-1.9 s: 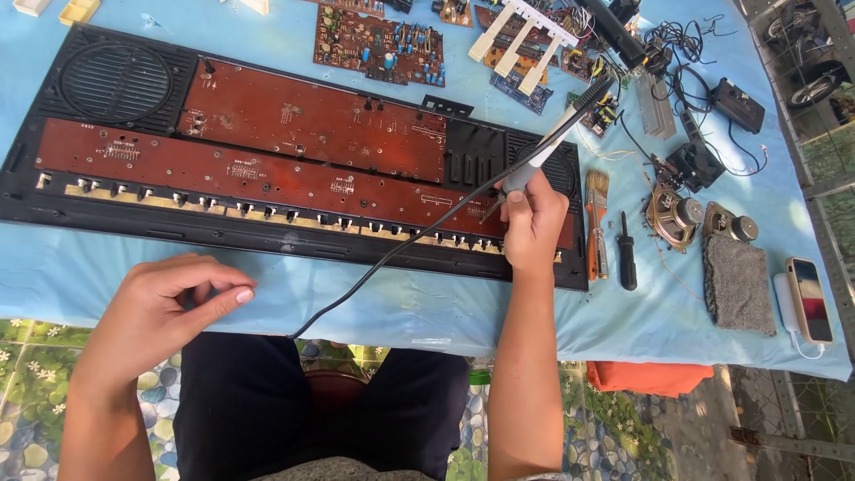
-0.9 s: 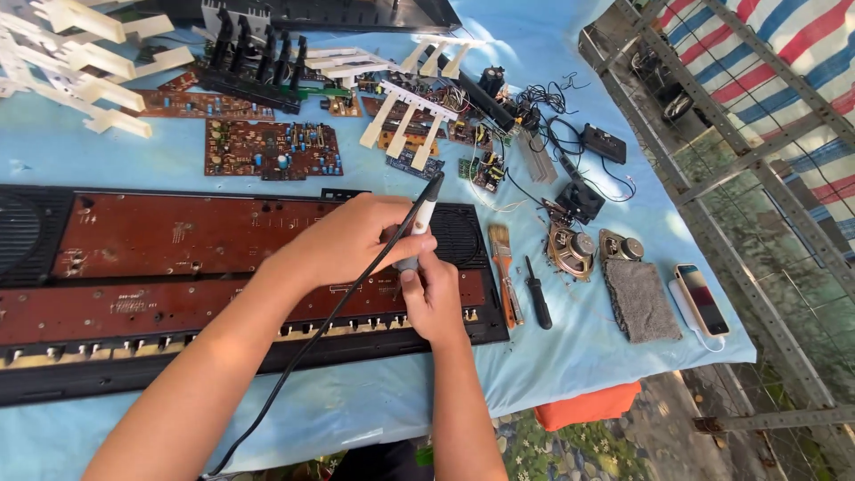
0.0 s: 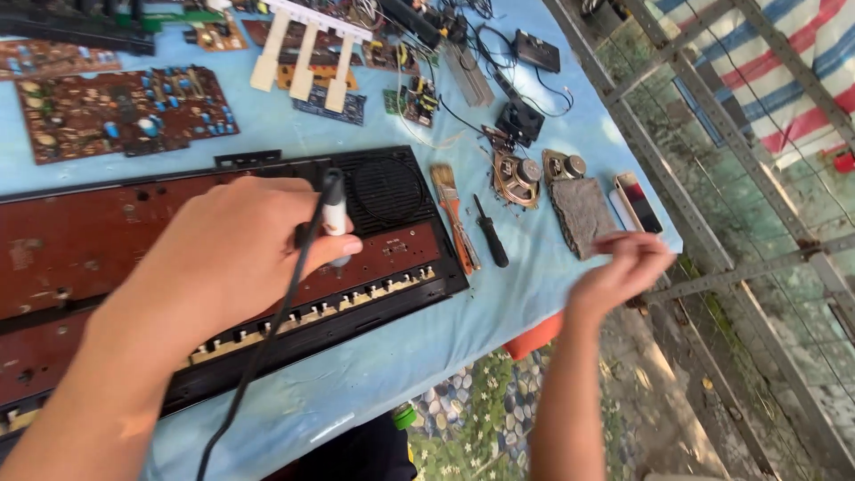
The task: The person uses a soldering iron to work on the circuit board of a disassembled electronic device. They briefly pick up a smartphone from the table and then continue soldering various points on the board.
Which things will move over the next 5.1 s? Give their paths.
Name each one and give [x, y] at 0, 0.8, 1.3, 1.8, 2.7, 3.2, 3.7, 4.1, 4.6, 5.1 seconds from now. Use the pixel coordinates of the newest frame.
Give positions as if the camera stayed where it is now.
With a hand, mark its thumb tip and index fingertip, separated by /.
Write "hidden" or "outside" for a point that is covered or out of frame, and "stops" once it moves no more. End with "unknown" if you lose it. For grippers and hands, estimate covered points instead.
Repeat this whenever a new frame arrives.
white and gray corded soldering iron: [335, 220] [318, 246] [318, 251] [291, 261] [240, 315] [245, 313] [244, 313] [247, 311] [250, 309] [270, 297]
left hand: [354, 246]/[300, 252] [349, 264]/[343, 249] [348, 267]/[344, 256] [325, 274]/[328, 257] [272, 329]/[272, 291] [276, 326]/[276, 290] [276, 328]/[276, 289] [278, 325]/[277, 285] [281, 324]/[281, 282] [302, 307]/[303, 275]
right hand: [631, 249]/[626, 241] [662, 236]/[658, 241] [659, 236]/[658, 239] [653, 209]/[686, 204] [624, 218]/[663, 192] [625, 220]/[662, 198] stops

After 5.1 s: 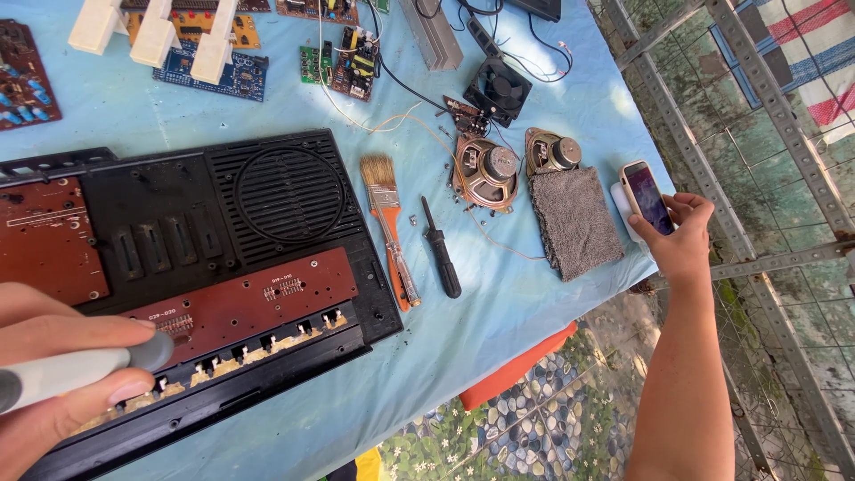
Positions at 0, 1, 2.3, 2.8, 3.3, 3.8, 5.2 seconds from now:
white and gray corded soldering iron: [73, 370] [183, 315] [313, 294] [304, 281] [318, 293] [299, 294] [326, 276]
left hand: [134, 378]/[144, 327] [171, 352]/[161, 334] [144, 302]/[154, 321] [157, 306]/[155, 320] [155, 297]/[157, 321] [151, 300]/[160, 320] [170, 312]/[190, 322]
right hand: [632, 220]/[677, 203] [53, 367]/[92, 282] [239, 306]/[253, 303] [238, 297]/[246, 302] [246, 306]/[259, 295] [224, 306]/[239, 302] [265, 298]/[277, 305]

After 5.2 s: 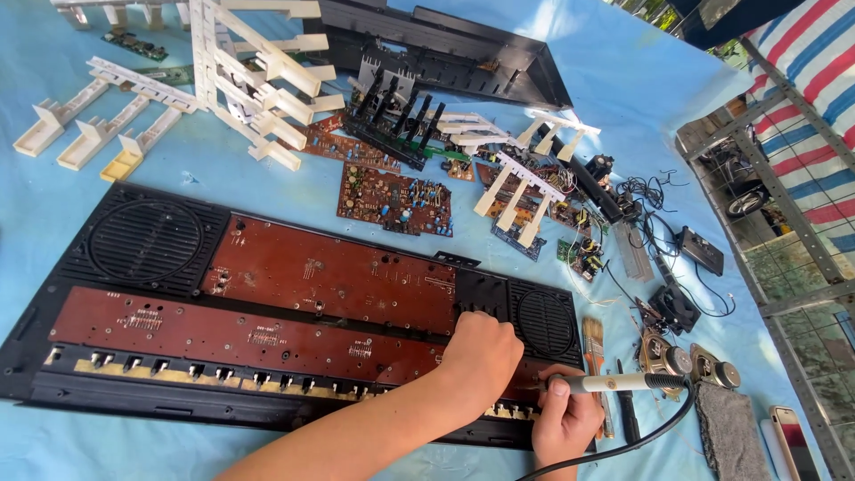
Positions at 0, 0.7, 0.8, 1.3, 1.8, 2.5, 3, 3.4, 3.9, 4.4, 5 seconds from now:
white and gray corded soldering iron: [601, 383] [594, 383] [596, 384] [592, 381] [589, 382] [589, 384] [587, 382] stops
left hand: [480, 362]/[490, 374] [472, 359]/[480, 377] [474, 356]/[481, 376] [467, 358]/[480, 377] [464, 358]/[477, 375] [465, 348]/[479, 375] [467, 347]/[475, 375] [464, 348]/[474, 375] [466, 347]/[469, 370] [469, 349]/[468, 370] [471, 353]/[470, 372]
right hand: [561, 380]/[543, 389] [554, 378]/[537, 378] [554, 378]/[538, 381] [552, 377]/[537, 378] [550, 379]/[537, 383] [551, 377]/[539, 384] [550, 379]/[537, 384] [549, 379]/[537, 385] [556, 381]/[542, 373] stops

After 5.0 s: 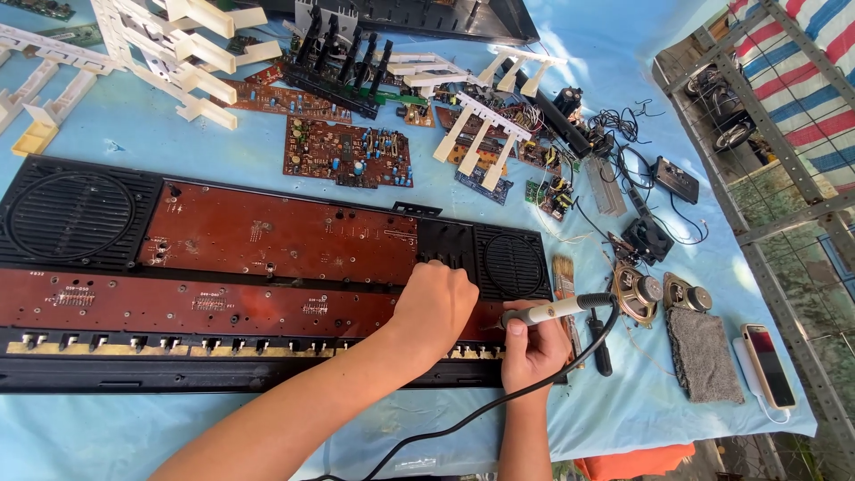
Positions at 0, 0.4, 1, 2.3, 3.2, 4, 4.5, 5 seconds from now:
white and gray corded soldering iron: [545, 311] [547, 312] [545, 309] [593, 335] [577, 318] [603, 329] stops
left hand: [438, 301]/[438, 319] [435, 304]/[442, 321] [429, 304]/[441, 325] [446, 289]/[447, 308] stops
right hand: [517, 317]/[506, 309] [518, 318]/[507, 310] [518, 320]/[505, 309] [558, 333]/[543, 315] [544, 322]/[525, 308] [573, 328]/[553, 312] stops

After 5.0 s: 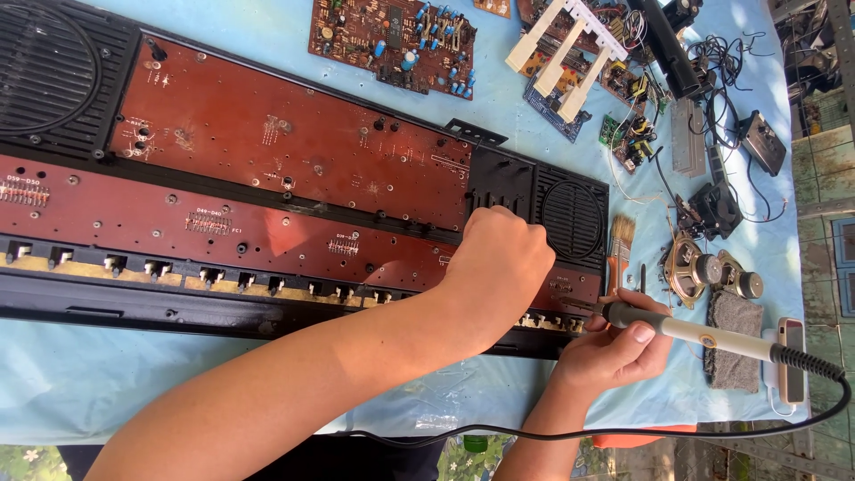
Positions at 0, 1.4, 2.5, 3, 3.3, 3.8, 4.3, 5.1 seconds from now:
white and gray corded soldering iron: [688, 331] [705, 347] [720, 361] [705, 339] [717, 353] [711, 355] [712, 355] [700, 350]
right hand: [652, 327]/[624, 297] [677, 334]/[647, 313] [691, 341]/[653, 317] [675, 324]/[640, 306] [691, 334]/[652, 314] [685, 338]/[646, 314] [682, 335]/[644, 312] [669, 332]/[630, 304]

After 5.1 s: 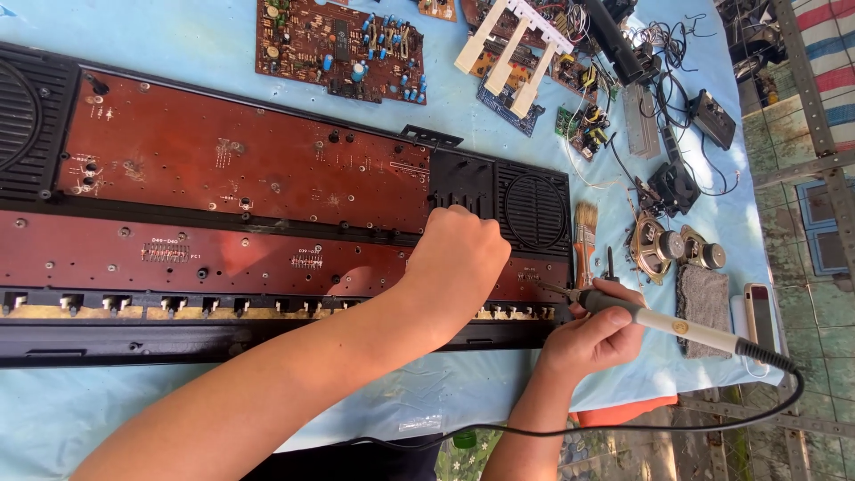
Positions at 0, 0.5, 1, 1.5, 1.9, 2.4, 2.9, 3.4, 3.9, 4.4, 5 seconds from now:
white and gray corded soldering iron: [660, 322] [622, 288] [619, 292] [618, 287] [616, 280] [607, 283] [610, 286] [622, 314] [616, 327] [587, 314] [586, 309]
left hand: [459, 243]/[455, 275] [449, 253]/[461, 281] [443, 257]/[460, 284] [466, 253]/[468, 275] [445, 251]/[449, 273] [426, 313]/[431, 266] [426, 346]/[448, 282] [431, 332]/[438, 283] [439, 325]/[430, 288] stops
right hand: [630, 308]/[594, 286] [592, 283]/[568, 268] [587, 286]/[579, 277] [587, 284]/[592, 259] [590, 283]/[579, 267] [571, 277]/[590, 286] [578, 281]/[589, 273] [590, 302]/[589, 277] [584, 307]/[574, 290] [552, 303]/[541, 286] [550, 300]/[544, 280]

